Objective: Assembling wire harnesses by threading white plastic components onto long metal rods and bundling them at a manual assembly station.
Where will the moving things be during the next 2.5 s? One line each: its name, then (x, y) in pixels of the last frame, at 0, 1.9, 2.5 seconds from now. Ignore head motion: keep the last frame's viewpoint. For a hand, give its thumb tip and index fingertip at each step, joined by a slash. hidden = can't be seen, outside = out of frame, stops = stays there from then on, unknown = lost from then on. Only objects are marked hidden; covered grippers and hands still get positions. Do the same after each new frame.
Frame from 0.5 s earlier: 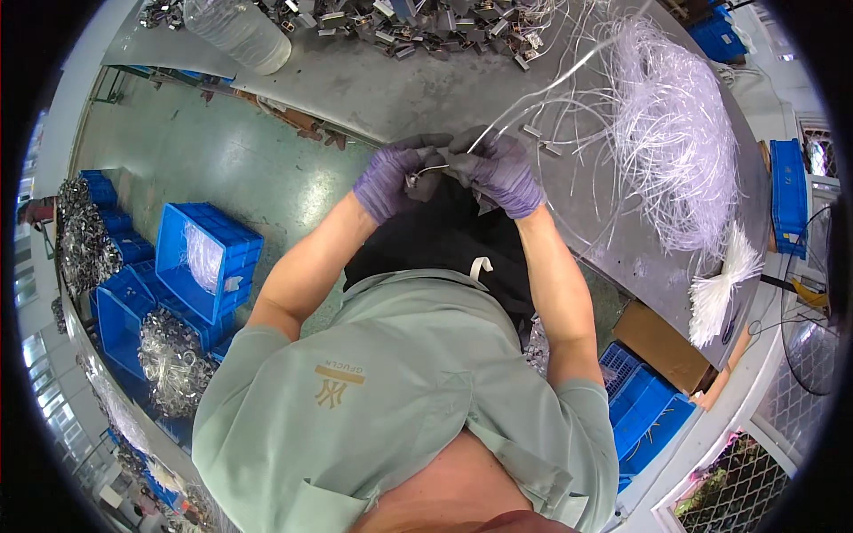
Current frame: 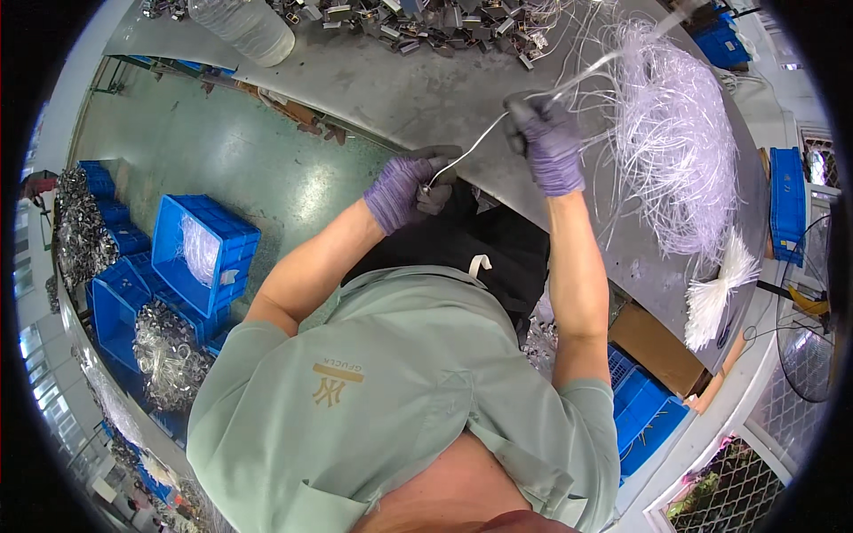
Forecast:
long thin silvery wire: (540, 95) (446, 76) (434, 118)
left hand: (445, 163)/(462, 150) (371, 144)/(378, 146) (328, 197)/(335, 190)
right hand: (510, 102)/(512, 114) (517, 123)/(512, 119) (612, 79)/(604, 73)

